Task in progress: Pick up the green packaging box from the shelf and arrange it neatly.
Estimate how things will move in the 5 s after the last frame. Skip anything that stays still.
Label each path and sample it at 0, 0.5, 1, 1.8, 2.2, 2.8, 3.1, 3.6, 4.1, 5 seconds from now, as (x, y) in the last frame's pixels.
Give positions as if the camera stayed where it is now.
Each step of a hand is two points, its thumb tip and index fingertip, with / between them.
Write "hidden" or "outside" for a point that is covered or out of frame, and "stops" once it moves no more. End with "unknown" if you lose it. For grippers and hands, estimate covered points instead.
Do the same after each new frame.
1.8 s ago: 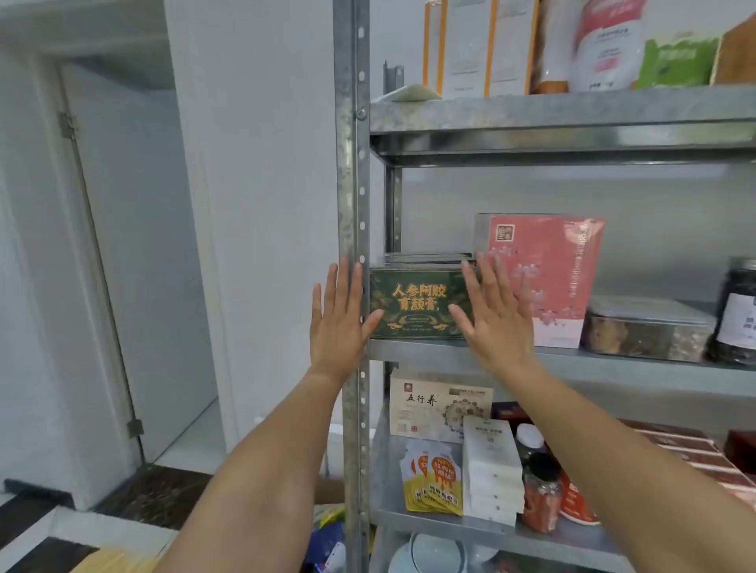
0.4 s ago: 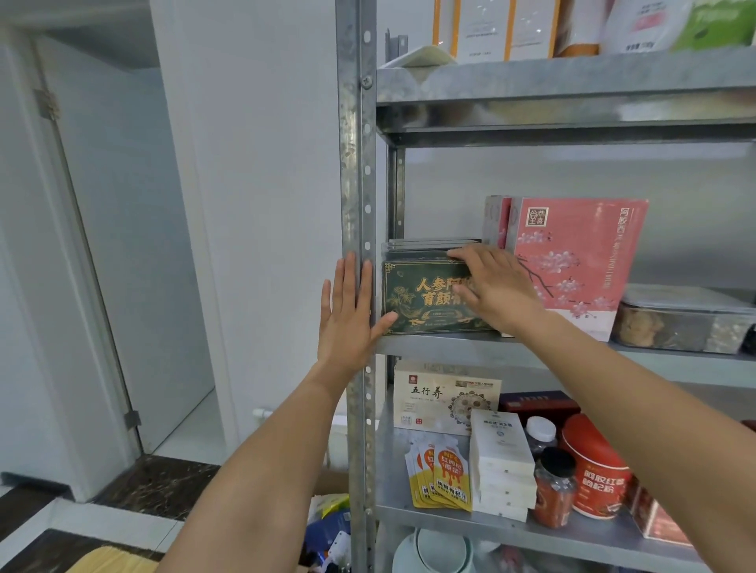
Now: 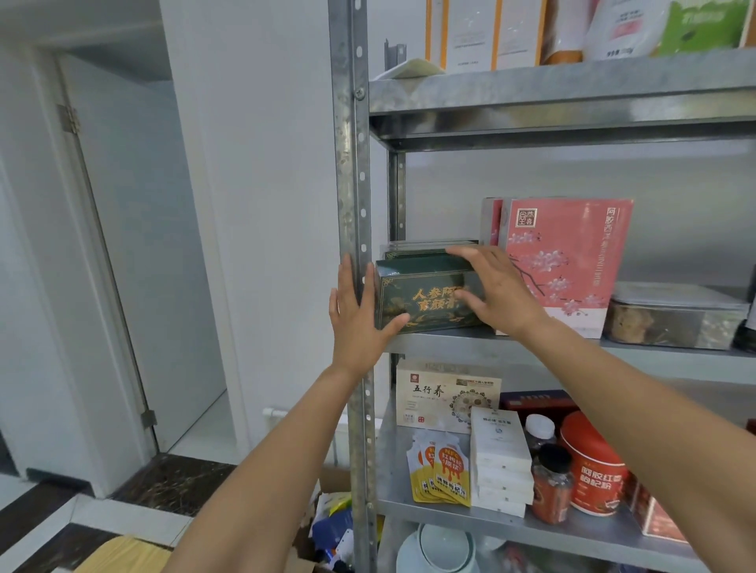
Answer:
green box with gold lettering: (428, 294) (431, 297) (454, 348) (523, 378) (510, 343) (517, 417) (520, 418) (521, 420) (506, 425) (441, 382)
left hand: (411, 307)/(370, 260) (391, 282)/(373, 280) (381, 319)/(391, 342) (471, 401)/(481, 361) (534, 394)/(514, 365) (470, 373)/(454, 375) (472, 369)/(454, 382) (570, 405)/(519, 383) (452, 390)/(457, 381) (400, 444)/(404, 336)
right hand: (456, 293)/(450, 248) (458, 307)/(469, 252) (504, 349)/(478, 345) (591, 360)/(543, 377) (562, 395)/(532, 380) (563, 426)/(542, 391) (565, 445)/(542, 408) (501, 491)/(508, 406) (553, 419)/(525, 385) (473, 378)/(466, 361)

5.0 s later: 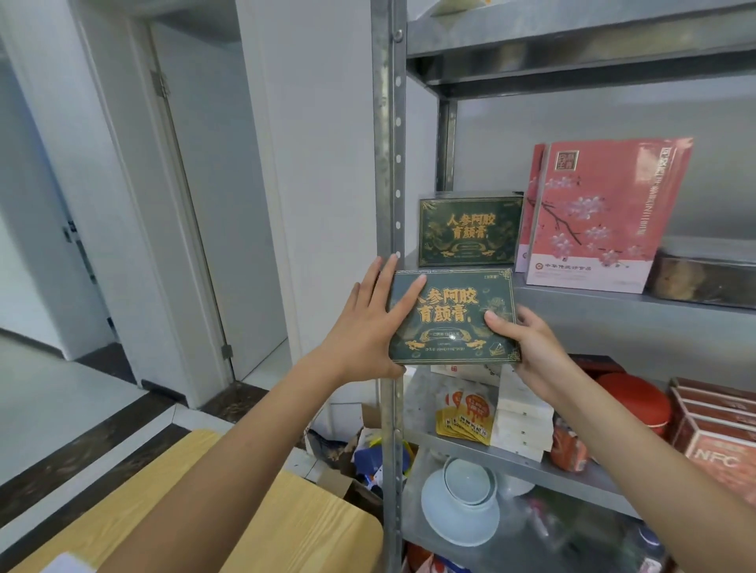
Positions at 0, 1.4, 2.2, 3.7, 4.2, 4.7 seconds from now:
green box with gold lettering: (454, 317) (329, 270) (316, 272) (462, 221) stops
green box with gold lettering: (470, 230) (442, 225) (414, 251) (516, 310) (495, 302) (523, 311)
left hand: (411, 366)/(420, 271) (319, 326)/(334, 255) (301, 319)/(315, 249) (509, 312)/(499, 288) (446, 269)/(450, 294) (517, 370)/(512, 305)
right hand: (483, 314)/(483, 303) (418, 229)/(430, 198) (458, 257)/(439, 225) (498, 305)/(485, 250) (542, 302)/(543, 299) (550, 303)/(543, 305)

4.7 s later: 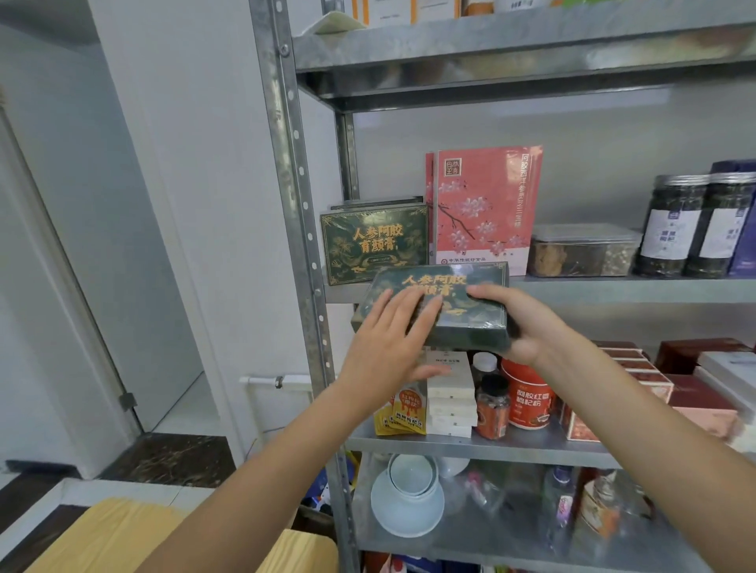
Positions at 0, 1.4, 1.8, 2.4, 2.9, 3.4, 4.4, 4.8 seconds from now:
green box with gold lettering: (376, 243) (376, 243) (376, 243) (376, 243) (376, 243) (376, 243) (316, 171) (332, 192)
green box with gold lettering: (435, 306) (424, 296) (389, 287) (373, 261) (377, 238) (376, 244) (375, 248) (373, 253)
left hand: (440, 359)/(427, 301) (365, 283)/(356, 261) (398, 280)/(397, 271) (347, 265)/(348, 240) (339, 241)/(337, 191) (340, 238)/(332, 187) (344, 222)/(335, 197) (347, 237)/(339, 196)
right hand: (458, 295)/(452, 297) (437, 301)/(451, 283) (389, 325)/(388, 282) (389, 246)/(372, 201) (380, 223)/(376, 200) (372, 233)/(368, 195) (359, 233)/(372, 203) (371, 240)/(384, 201)

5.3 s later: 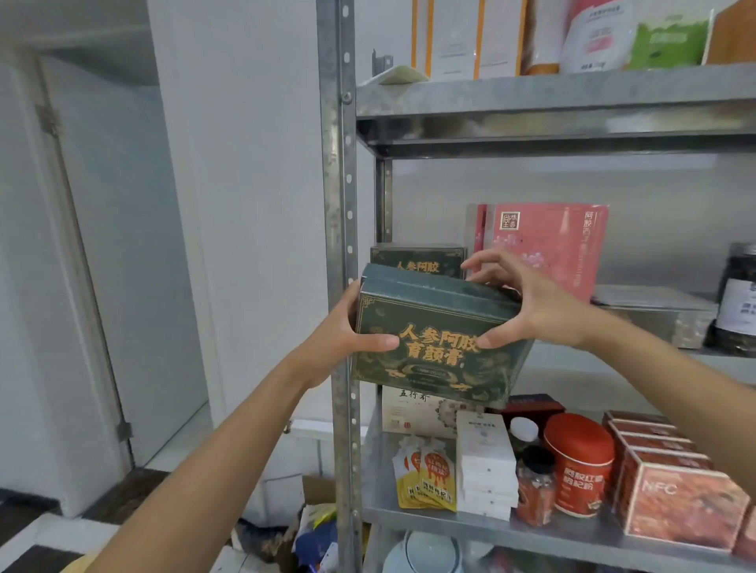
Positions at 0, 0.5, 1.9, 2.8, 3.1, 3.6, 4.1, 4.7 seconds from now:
green box with gold lettering: (443, 301) (303, 393) (322, 397) (310, 391) (292, 383) (260, 363) (288, 310) (415, 289)
green box with gold lettering: (437, 344) (318, 414) (331, 412) (320, 404) (304, 399) (274, 379) (307, 315) (429, 294)
green box with gold lettering: (418, 262) (418, 262) (417, 276) (423, 287) (422, 298) (404, 306) (429, 429) (505, 442)
green box with gold lettering: hidden hidden hidden (385, 287) (385, 294) (376, 297) (393, 400) (464, 419)
left hand: (402, 344)/(388, 285) (319, 395)/(291, 321) (344, 390)/(331, 305) (329, 381)/(313, 313) (308, 376)/(285, 319) (270, 358)/(226, 308) (278, 309)/(226, 269) (415, 278)/(359, 251)
right hand: (474, 345)/(463, 271) (420, 313)/(405, 283) (391, 281)/(389, 234) (419, 294)/(374, 261) (426, 301)/(381, 265) (430, 310)/(379, 264) (453, 419)/(392, 341) (511, 438)/(459, 372)

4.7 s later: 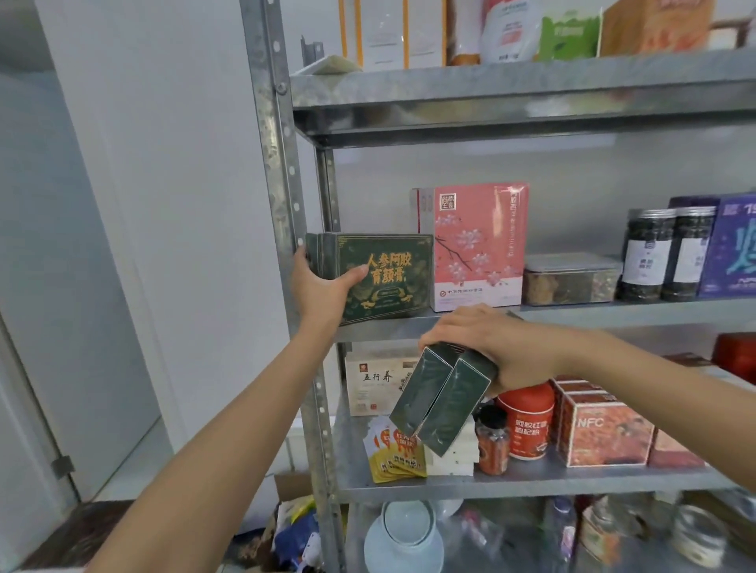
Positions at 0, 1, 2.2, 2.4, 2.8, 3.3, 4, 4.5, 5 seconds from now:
green box with gold lettering: (383, 279) (381, 279) (369, 266) (369, 266) hidden hidden hidden hidden hidden
green box with gold lettering: (461, 399) (459, 411) (447, 323) (413, 284) (391, 280) (384, 282) (381, 282) (380, 286) (416, 298)
green box with gold lettering: (425, 388) (431, 395) (384, 309) (353, 274) (368, 265) (380, 255) (373, 268) stops
left hand: (368, 265)/(310, 243) (357, 280)/(321, 244) (414, 368)/(392, 293) (393, 322)/(356, 273) (368, 308)/(326, 276) (359, 299)/(338, 300) (356, 284)/(323, 291) (334, 279)/(322, 281) (385, 298)/(350, 259)
right hand: (467, 398)/(416, 346) (473, 400)/(416, 355) (423, 333)/(370, 263) (395, 294)/(343, 227) (432, 312)/(450, 278) (462, 290)/(470, 276) (480, 294)/(477, 286) (441, 279)/(439, 267) (443, 295)/(436, 290)

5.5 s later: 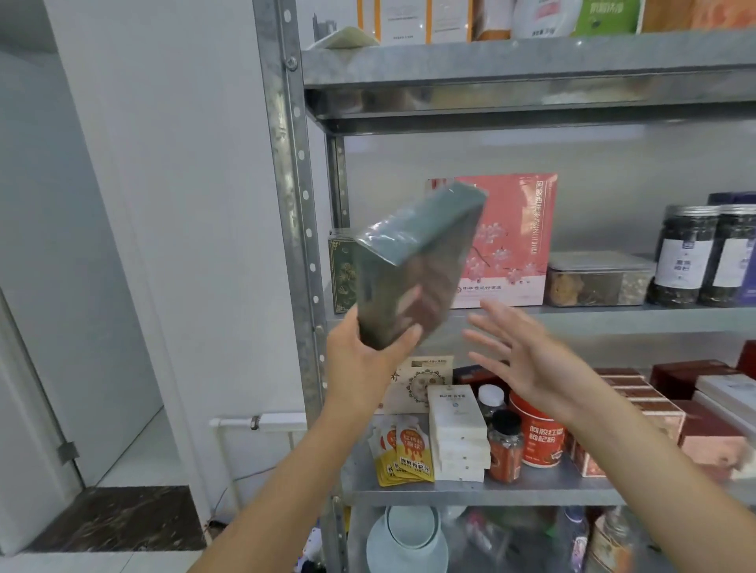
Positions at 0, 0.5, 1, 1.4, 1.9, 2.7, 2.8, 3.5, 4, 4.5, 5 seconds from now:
green box with gold lettering: (419, 266) (429, 333) (444, 336) (408, 335) (414, 337) (349, 346) (341, 348) (309, 357) (343, 316) (382, 278) (395, 276)
green box with gold lettering: (348, 269) (348, 269) (348, 269) (348, 269) (348, 269) (393, 266) (393, 267) (392, 259) (525, 219) (554, 252) (531, 269)
left hand: (418, 330)/(399, 303) (373, 321)/(363, 311) (375, 325)/(351, 309) (447, 317)/(429, 304) (377, 358)/(383, 319) (309, 342)/(300, 318) (302, 345)/(291, 320) (270, 353)/(256, 327) (309, 310)/(291, 285) (352, 266)/(332, 241) (355, 270)/(343, 222)
right hand: (493, 304)/(470, 303) (497, 333)/(488, 316) (469, 357)/(475, 324) (420, 393)/(418, 311) (440, 355)/(442, 273) (363, 260)/(346, 225) (358, 273)/(348, 227) (395, 266)/(396, 232) (524, 212)/(533, 163) (555, 244)/(559, 199) (533, 263)/(529, 220)

